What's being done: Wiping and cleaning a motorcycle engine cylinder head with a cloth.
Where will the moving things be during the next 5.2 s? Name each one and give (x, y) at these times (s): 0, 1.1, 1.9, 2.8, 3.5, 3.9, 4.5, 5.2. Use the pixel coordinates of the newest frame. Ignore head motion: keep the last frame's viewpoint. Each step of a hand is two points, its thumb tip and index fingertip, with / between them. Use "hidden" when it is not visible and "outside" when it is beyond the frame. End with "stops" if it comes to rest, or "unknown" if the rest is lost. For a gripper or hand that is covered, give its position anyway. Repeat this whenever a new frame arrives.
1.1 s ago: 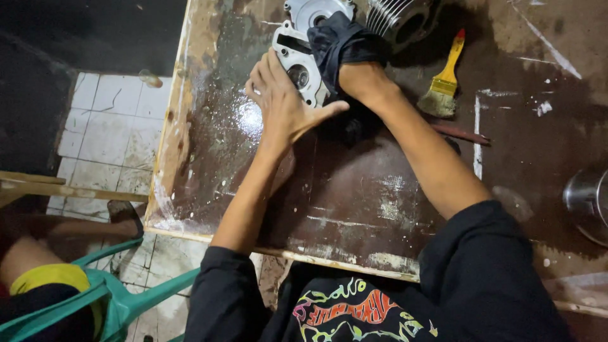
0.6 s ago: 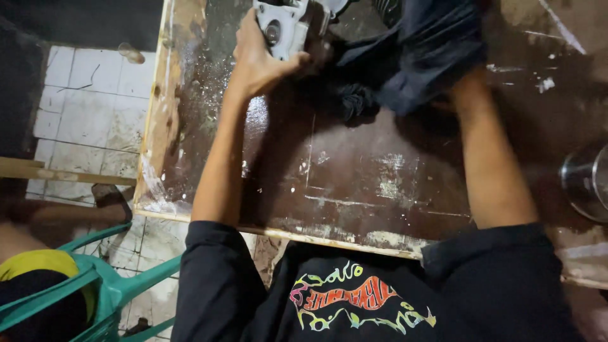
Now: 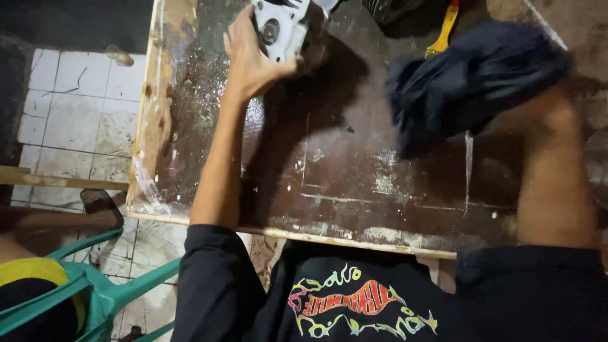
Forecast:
silver engine cylinder head: (285, 30) (308, 68) (300, 52) (300, 52) (300, 52) (300, 52) (341, 62) (317, 34)
dark navy cloth: (470, 81) (315, 20) (429, 85) (361, 101) (342, 125) (285, 116) (311, 74) (298, 98)
left hand: (296, 64)/(252, 5) (323, 95)/(272, 23) (382, 164)/(353, 83) (357, 94)/(354, 81) (308, 130)/(302, 104) (312, 88)/(309, 58) (325, 79)/(329, 55) (260, 21)/(254, 10)
right hand: (381, 101)/(377, 86) (343, 14)/outside (444, 125)/(442, 83) (411, 155)/(416, 142) (563, 52)/(516, 78) (366, 100)/(387, 53) (341, 84)/(353, 72) (329, 80)/(335, 66)

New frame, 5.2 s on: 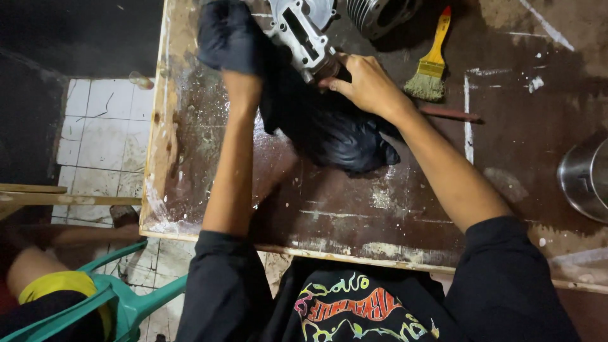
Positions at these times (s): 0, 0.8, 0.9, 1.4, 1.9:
silver engine cylinder head: (304, 43) (316, 53) (320, 58) (303, 51) (306, 50)
dark navy cloth: (295, 105) (323, 122) stops
left hand: (252, 34)/(247, 24) (288, 11)/outside (305, 30)/(305, 15) (283, 69)/(278, 58) (298, 68)/(295, 52)
right hand: (322, 85)/(329, 71) (318, 86)/(328, 63) (324, 91)/(350, 83) (320, 97)/(330, 70) (321, 94)/(321, 85)

